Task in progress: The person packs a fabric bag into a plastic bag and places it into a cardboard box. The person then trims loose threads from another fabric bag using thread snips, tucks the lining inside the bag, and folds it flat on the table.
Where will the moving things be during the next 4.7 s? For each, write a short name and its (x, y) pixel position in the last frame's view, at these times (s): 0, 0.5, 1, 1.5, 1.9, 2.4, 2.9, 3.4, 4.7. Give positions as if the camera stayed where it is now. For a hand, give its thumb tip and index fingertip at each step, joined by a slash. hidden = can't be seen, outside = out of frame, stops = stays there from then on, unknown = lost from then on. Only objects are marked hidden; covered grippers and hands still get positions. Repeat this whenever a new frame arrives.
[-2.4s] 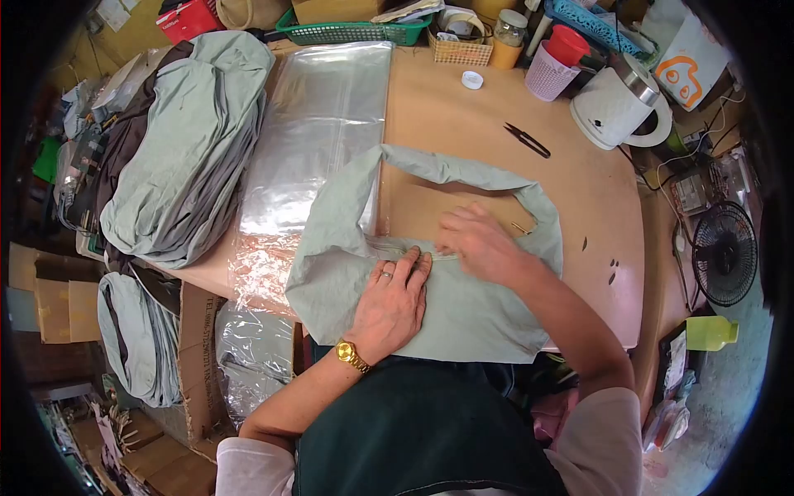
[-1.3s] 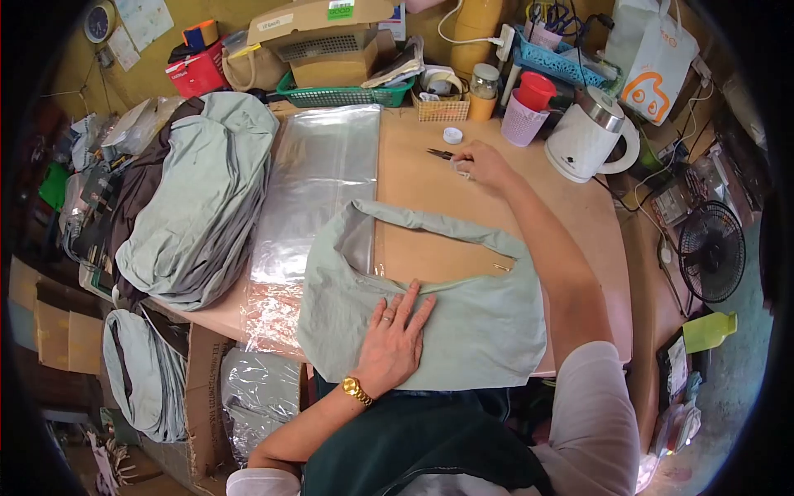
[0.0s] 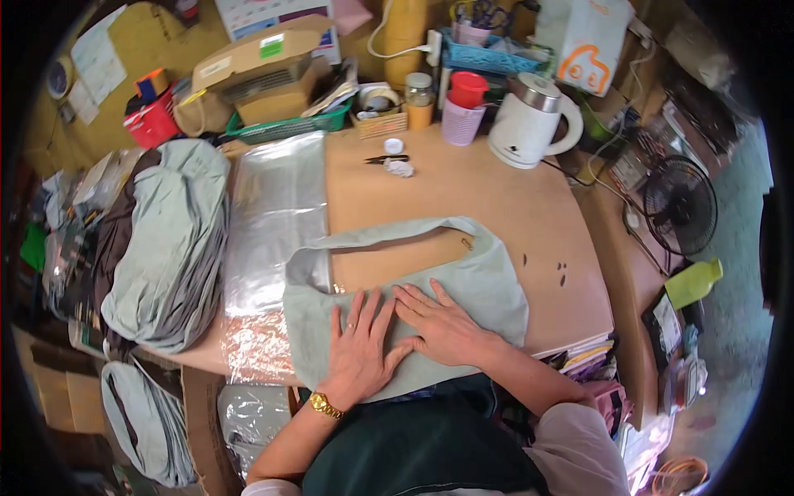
light green fabric shoulder bag: (409, 325) (420, 318) (421, 326) (407, 305) (422, 302) (413, 294) (426, 279) stops
left hand: (396, 341)/(385, 310) (463, 226)/(474, 215) (472, 244)/(466, 236) (488, 299)/(492, 276) (356, 356)/(336, 308) (294, 358)/(291, 347) (232, 362)/(222, 352) (246, 301)/(224, 281) (220, 304)/(215, 287)
right hand: (414, 323)/(415, 288) (453, 318)/(468, 273) (450, 316)/(473, 267) (460, 307)/(482, 261) (477, 299)/(499, 251) (469, 306)/(482, 264) (229, 314)/(224, 296) (259, 406)/(250, 400) (242, 318)/(242, 276)

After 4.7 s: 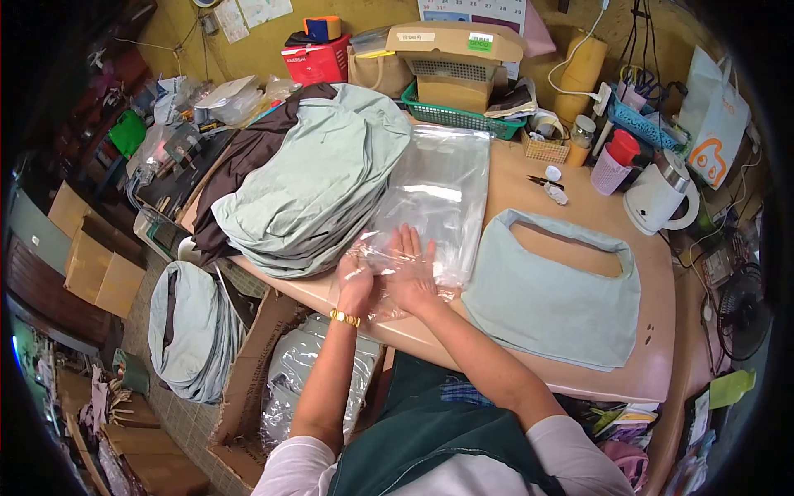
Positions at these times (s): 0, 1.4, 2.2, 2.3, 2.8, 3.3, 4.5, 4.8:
clear plastic bag: (422, 223) (250, 410) (494, 369) (491, 367) (491, 371) (494, 365) (493, 379) (493, 381)
left hand: (366, 249)/(365, 232) (170, 455)/(165, 442) (507, 349)/(502, 340) (495, 343)/(489, 335) (507, 324)/(509, 349) (489, 314)/(491, 329) (521, 354)/(511, 352) (528, 352)/(533, 343)
right hand: (381, 271)/(397, 233) (344, 372)/(346, 358) (531, 331)/(546, 305) (501, 345)/(508, 336) (504, 331)/(517, 341) (515, 321)/(529, 332) (541, 315)/(532, 325) (548, 311)/(539, 318)

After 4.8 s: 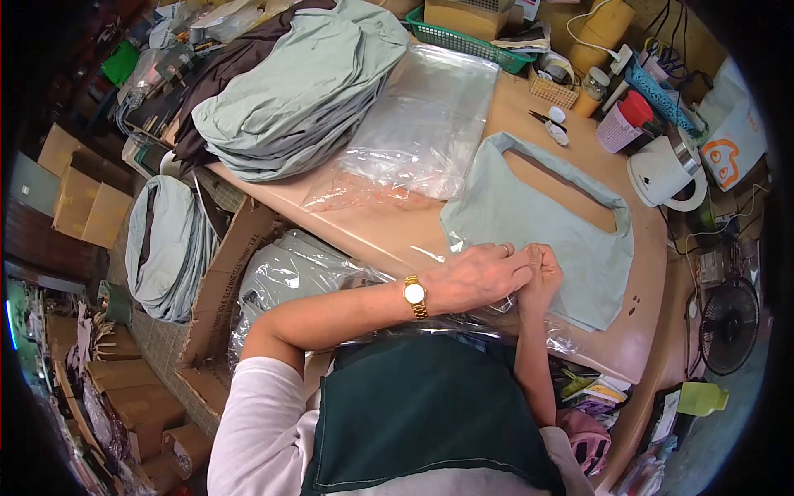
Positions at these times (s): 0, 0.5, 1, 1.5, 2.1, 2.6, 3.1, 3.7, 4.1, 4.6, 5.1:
clear plastic bag: (465, 316) (465, 317) (464, 319) (457, 319) (452, 295) (469, 273) (470, 298) (466, 310) stops
left hand: (506, 284)/(512, 274) (501, 274)/(519, 256) (490, 280)/(494, 272) (491, 280)/(492, 270) (471, 219)/(461, 219) (408, 131)/(412, 151) (470, 270)/(457, 251) (470, 279)/(465, 267) stops
right hand: (533, 245)/(522, 251) (530, 246)/(522, 254) (518, 248)/(514, 256) (521, 249)/(514, 259) (515, 351)/(524, 336) (616, 370)/(604, 335) (645, 321)/(642, 308) (639, 315)/(630, 309) (637, 315)/(628, 319) (638, 314)/(629, 315) (637, 314)/(626, 322)

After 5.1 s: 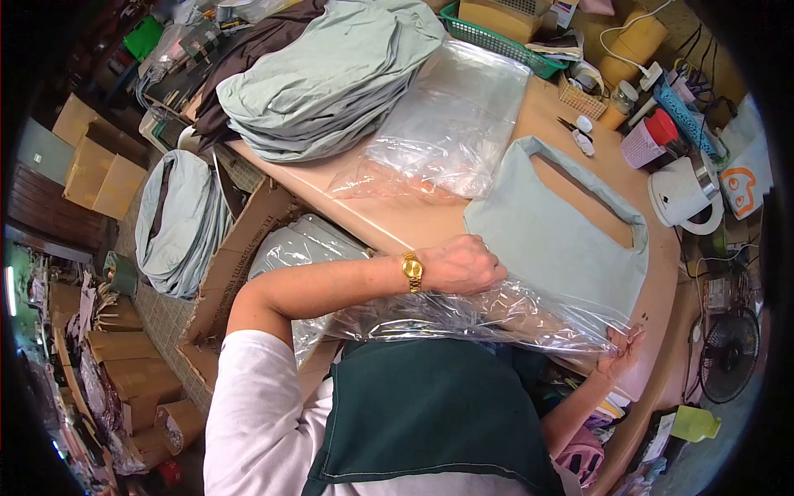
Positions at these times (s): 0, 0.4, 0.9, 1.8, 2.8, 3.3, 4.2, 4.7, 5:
light green fabric shoulder bag: (556, 242) (556, 242) (556, 242) (556, 242) (556, 242) (556, 242) (556, 242) (556, 242) (571, 259)
clear plastic bag: (484, 312) (484, 313) (482, 313) (539, 284) (525, 266) (529, 275) (507, 256) (600, 216) (558, 101)
left hand: (489, 282)/(483, 273) (488, 284)/(482, 274) (490, 284)/(481, 274) (457, 259)/(449, 262) (410, 137)/(436, 170) (431, 154)/(444, 191) (421, 120)/(436, 138) (394, 135)/(411, 136) (523, 230)/(510, 190)
right hand: (646, 331)/(634, 338) (646, 332)/(634, 340) (646, 332)/(636, 332) (664, 315)/(657, 310) (599, 331)/(573, 318) (586, 311)/(570, 305) (568, 360)/(553, 356) (702, 320)/(684, 288) (550, 242)/(570, 214)

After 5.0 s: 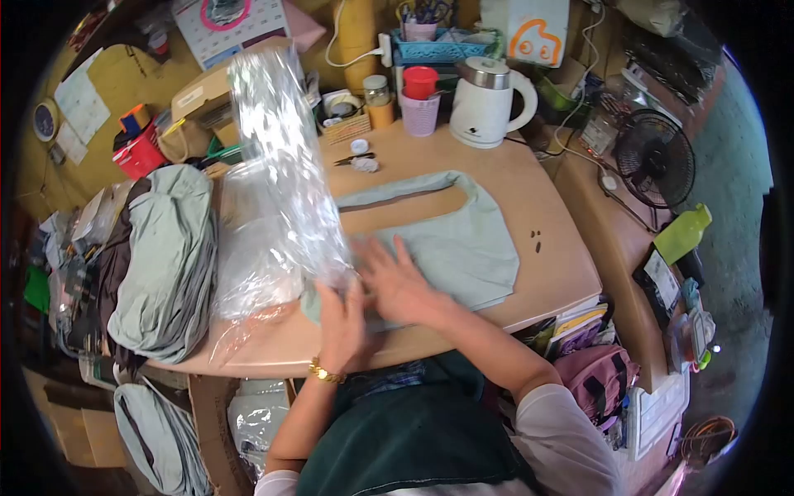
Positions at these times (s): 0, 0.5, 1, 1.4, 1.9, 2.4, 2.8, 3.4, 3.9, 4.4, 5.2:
light green fabric shoulder bag: (428, 258) (407, 275) (438, 283) (365, 274) (344, 273) (448, 283) (437, 281) (320, 258) (373, 284) (329, 298) (313, 243)
clear plastic bag: (292, 174) (364, 215) (432, 210) (232, 290) (237, 290) (253, 258) (298, 249) (296, 239) (270, 221) (210, 243) (308, 206)
left hand: (343, 290)/(315, 268) (393, 295)/(354, 272) (430, 332)/(415, 290) (174, 355)/(204, 335) (196, 376)/(191, 377) (219, 304)/(205, 264) (261, 288)/(260, 225) (325, 337)/(381, 310) (241, 310)/(214, 251) (206, 326)/(216, 251) (249, 292)/(231, 291)
right hand: (367, 281)/(369, 244) (469, 332)/(459, 289) (450, 272)/(437, 267) (365, 265)/(354, 255) (332, 280)/(319, 271) (451, 271)/(449, 259) (475, 223)/(464, 222) (355, 212)/(347, 212) (425, 238)/(402, 226) (348, 238)/(326, 229) (358, 168)/(330, 164)

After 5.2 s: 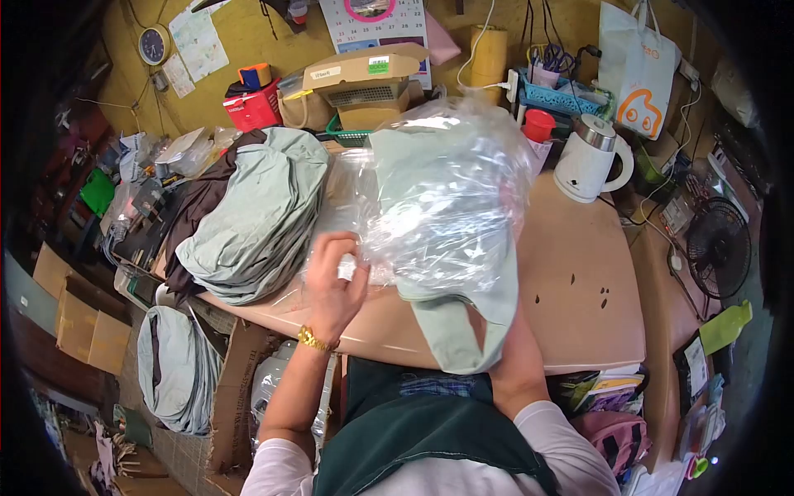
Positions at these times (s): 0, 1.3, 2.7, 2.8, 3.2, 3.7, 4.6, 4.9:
light green fabric shoulder bag: (447, 236) (470, 285) (520, 280) (509, 281) (514, 274) (536, 268) (521, 295) (497, 307)
clear plastic bag: (444, 205) (475, 291) (508, 269) (499, 268) (506, 281) (532, 260) (510, 314) (500, 320)
left hand: (364, 261)/(351, 254) (571, 321)/(583, 305) (479, 370)/(481, 310) (473, 357)/(482, 325) (470, 397)/(489, 359) (479, 320)/(478, 305) (437, 356)/(435, 358) (430, 313)/(401, 276)
right hand: (493, 187)/(467, 176) (472, 261)/(479, 253) (478, 288)/(487, 243) (471, 283)/(476, 239) (494, 244)/(513, 215) (468, 303)/(463, 290) (463, 303)/(458, 266) (464, 299)/(466, 268)

